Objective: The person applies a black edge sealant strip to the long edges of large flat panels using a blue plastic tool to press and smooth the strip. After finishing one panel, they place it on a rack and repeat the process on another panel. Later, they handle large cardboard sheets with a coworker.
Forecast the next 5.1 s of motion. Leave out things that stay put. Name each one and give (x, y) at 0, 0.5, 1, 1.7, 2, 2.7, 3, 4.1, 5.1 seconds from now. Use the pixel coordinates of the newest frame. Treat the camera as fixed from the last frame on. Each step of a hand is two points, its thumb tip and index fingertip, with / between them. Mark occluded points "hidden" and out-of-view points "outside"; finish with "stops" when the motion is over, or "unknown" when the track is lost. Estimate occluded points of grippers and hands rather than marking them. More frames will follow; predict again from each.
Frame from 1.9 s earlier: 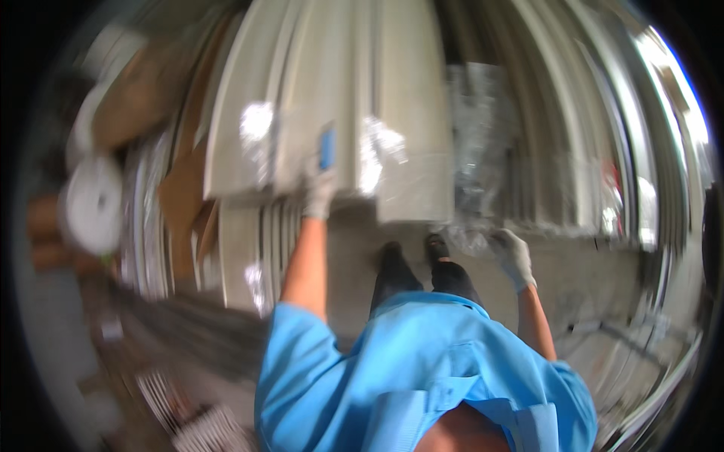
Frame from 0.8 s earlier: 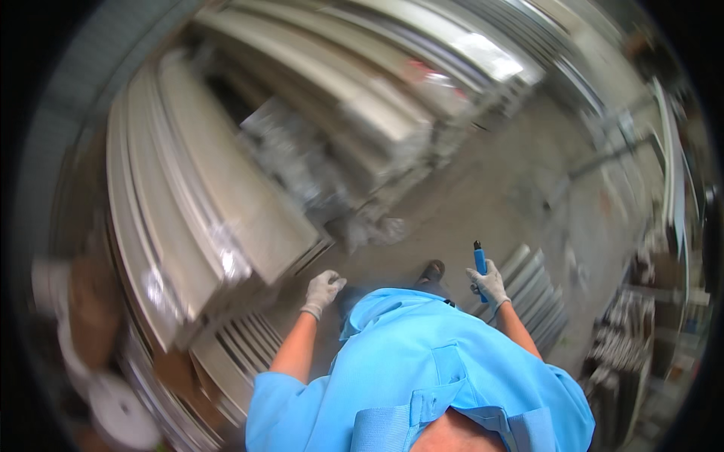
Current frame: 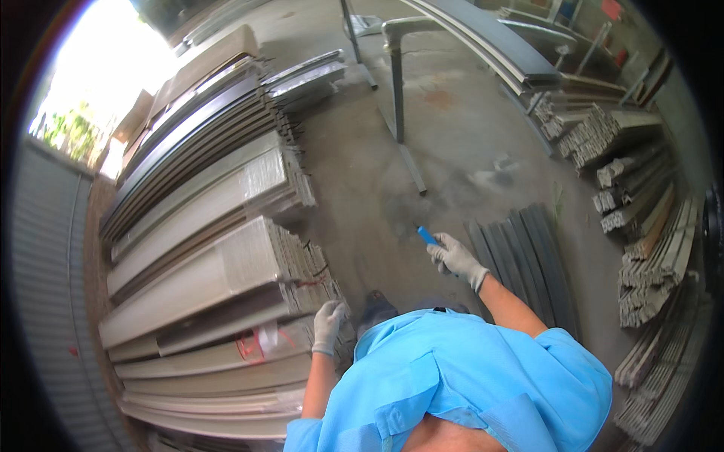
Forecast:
blue and black plastic hand tool: (430, 240) (397, 110) (349, 76) (372, 27) (381, 19) (372, 8) (367, 16) (388, 24) (474, 24)
long black sealant strip: hidden hidden (347, 16) (347, 16) (347, 26) (365, 30) (376, 33) (403, 56) (421, 30)
left hand: (342, 305)/(342, 304) (395, 130)/(402, 142) (350, 86)/(351, 88) (349, 28)/(350, 29) (346, 5)/(342, 8) outside outside/(368, 1) (363, 18)/(374, 10) (444, 13)/(446, 8)
right hand: (429, 244)/(428, 241) (404, 107)/(389, 107) (348, 70)/(348, 62) (366, 27)/(371, 29) (374, 18)/(380, 21) (364, 6)/(373, 9) (359, 15)/(371, 17) (394, 14)/(398, 22) (470, 17)/(476, 28)

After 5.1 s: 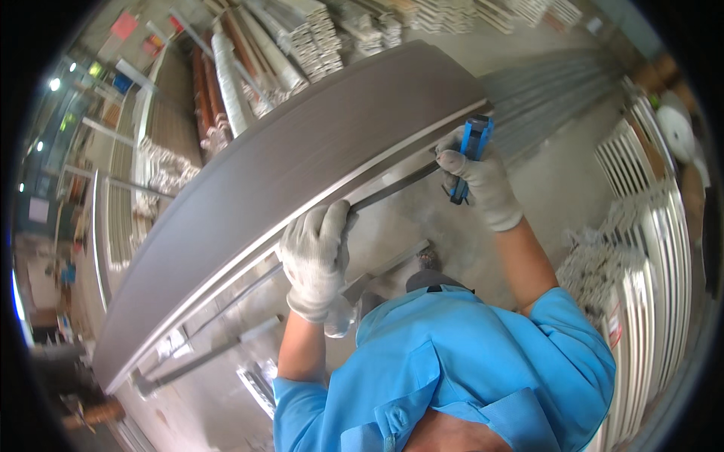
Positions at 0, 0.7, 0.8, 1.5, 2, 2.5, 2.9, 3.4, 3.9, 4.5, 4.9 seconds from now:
blue and black plastic hand tool: (471, 156) (449, 46) (431, 36) (435, 40) (432, 14) (425, 33) (459, 53) (461, 57) (458, 65) stops
long black sealant strip: (283, 266) (209, 221) (196, 228) (216, 189) (272, 59) (310, 66) (375, 49) (399, 29) (432, 15) (440, 3) (438, 1)
left hand: (351, 216)/(346, 209) (321, 97)/(324, 84) (311, 80)/(316, 68) (309, 100)/(308, 98) (339, 60)/(336, 54) (367, 61)/(366, 55) (413, 76)/(410, 71) (416, 72)/(414, 71) (431, 76)/(434, 72) (460, 86)/(441, 73) (461, 81)/(445, 72)
right hand: (439, 158)/(442, 152) (423, 59)/(417, 55) (409, 50)/(405, 46) (428, 50)/(427, 47) (417, 28)/(408, 18) (419, 41)/(420, 33) (451, 62)/(453, 62) (455, 68)/(455, 68) (454, 74)/(452, 71) (458, 70)/(454, 66) (458, 75)/(455, 75)

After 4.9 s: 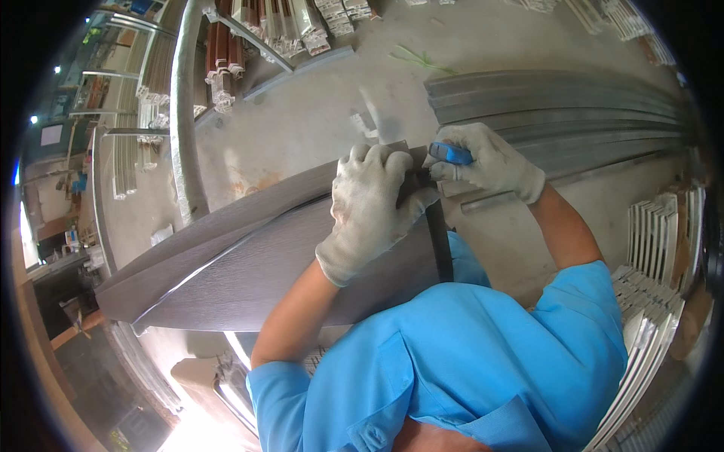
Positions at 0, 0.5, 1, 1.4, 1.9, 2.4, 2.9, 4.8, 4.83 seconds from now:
blue and black plastic hand tool: (451, 154) (433, 116) (417, 138) (412, 153) (250, 199) (311, 173) (268, 195) (187, 223) (185, 224)
long black sealant strip: (294, 207) (268, 225) (227, 224) (222, 233) (208, 223) (178, 264) (162, 250) (149, 252) (148, 253)
left hand: (430, 193)/(410, 171) (221, 264)/(211, 248) (186, 243)/(186, 234) (200, 244)/(199, 234) (192, 224)/(189, 217) (158, 281)/(161, 280) (153, 248)/(154, 249) (129, 265)/(128, 261) (129, 266)/(129, 262)
right hand: (435, 174)/(440, 159) (435, 132)/(423, 100) (422, 153)/(408, 125) (413, 163)/(407, 145) (258, 208)/(263, 191) (310, 181)/(314, 162) (273, 200)/(264, 187) (189, 233)/(187, 215) (188, 234)/(185, 216)

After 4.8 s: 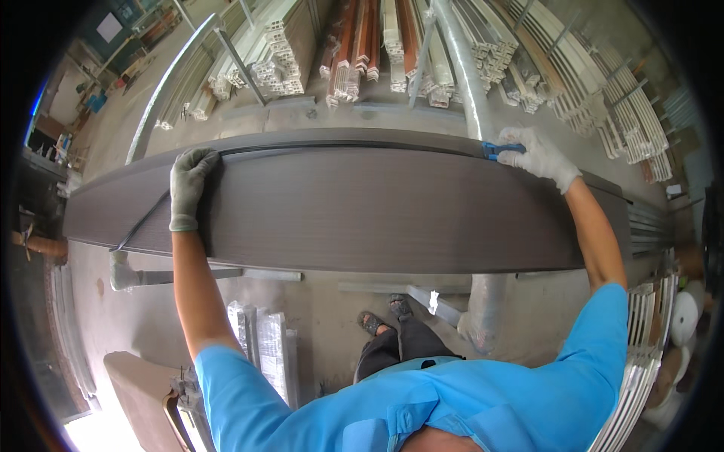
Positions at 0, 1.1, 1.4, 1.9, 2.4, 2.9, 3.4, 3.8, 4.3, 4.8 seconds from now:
blue and black plastic hand tool: (501, 149) (290, 133) (295, 133) (297, 137) (199, 147) (154, 152) (159, 155) (158, 160) (163, 161) (140, 167)
long black sealant strip: (339, 144) (236, 155) (222, 158) (224, 155) (190, 163) (154, 163) (148, 167) (137, 174) (143, 173) (136, 177)
left hand: (213, 156)/(212, 152) (158, 193)/(165, 195) (108, 208)/(112, 207) (133, 169)/(135, 170) (134, 166)/(136, 168) (139, 158)/(139, 159) (134, 163)/(135, 163) (100, 204)/(107, 214) (96, 188)/(97, 186) (105, 176)/(105, 180)
right hand: (499, 159)/(496, 143) (288, 144)/(290, 128) (291, 146)/(295, 130) (294, 147)/(299, 132) (196, 156)/(197, 146) (152, 159)/(153, 151) (155, 162)/(159, 151) (157, 164)/(159, 154) (163, 166)/(164, 155) (141, 170)/(141, 163)

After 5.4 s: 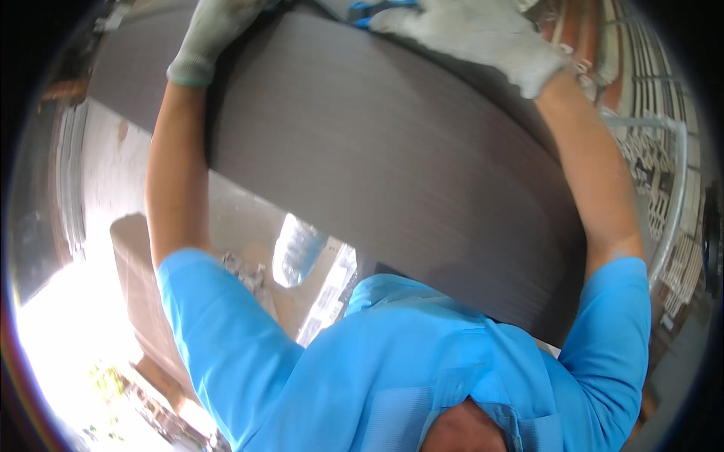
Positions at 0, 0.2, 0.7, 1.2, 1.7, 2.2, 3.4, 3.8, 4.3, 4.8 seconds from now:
blue and black plastic hand tool: (379, 10) (383, 10) (416, 8) (463, 21) (444, 22) (424, 37) outside outside outside outside
long black sealant strip: (328, 14) (334, 15) outside (289, 35) (292, 1) (330, 13) (180, 9) (174, 10) (197, 9) (203, 13)
left hand: outside outside outside (146, 154)/(166, 156) (102, 56)/(96, 57) (145, 12)/(149, 15) (90, 104)/(98, 116) (110, 29)/(112, 24) (125, 26)/(129, 27) (122, 27)/(127, 29)
right hand: (391, 17)/(393, 4) (384, 18)/(388, 1) (414, 15)/outside (461, 27)/(467, 8) (434, 29)/(451, 10) (421, 45)/(432, 26) outside outside outside (259, 8)/outside

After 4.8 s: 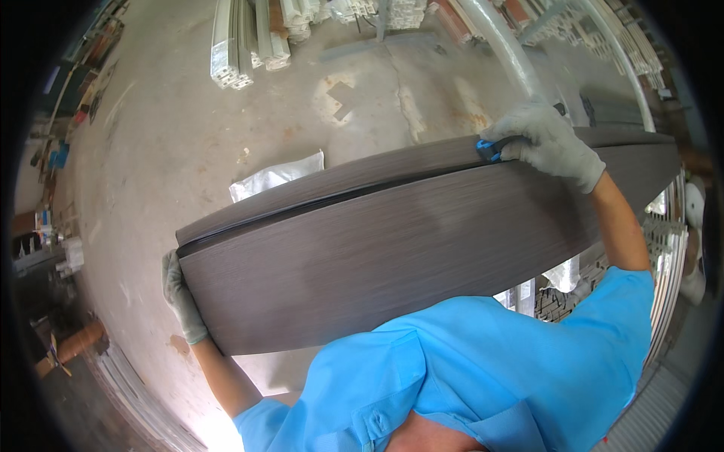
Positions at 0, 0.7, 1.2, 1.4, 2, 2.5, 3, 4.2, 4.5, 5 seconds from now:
blue and black plastic hand tool: (498, 147) (374, 172) (246, 211) (227, 216) (221, 218) (212, 224) (202, 229) (158, 168) (326, 256) (479, 280)
long black sealant strip: (430, 175) (362, 187) (293, 199) (290, 196) (312, 183) (312, 184) (308, 181) (536, 152) stops
left hand: (173, 254)/(184, 252) (173, 255)/(181, 253) (177, 252)/(184, 251) (177, 249)/(186, 242) (198, 244)/(204, 236) (190, 249)/(202, 244) (192, 244)/(206, 242) (178, 254)/(173, 246) (314, 313)/(296, 242) (444, 315)/(446, 292)
right hand: (502, 156)/(489, 136) (386, 179)/(368, 164) (253, 216)/(245, 205) (228, 222)/(220, 210) (223, 223)/(213, 211) (219, 229)/(206, 213) (210, 232)/(195, 221) (165, 189)/(145, 159) (315, 263)/(262, 147) (500, 302)/(506, 258)

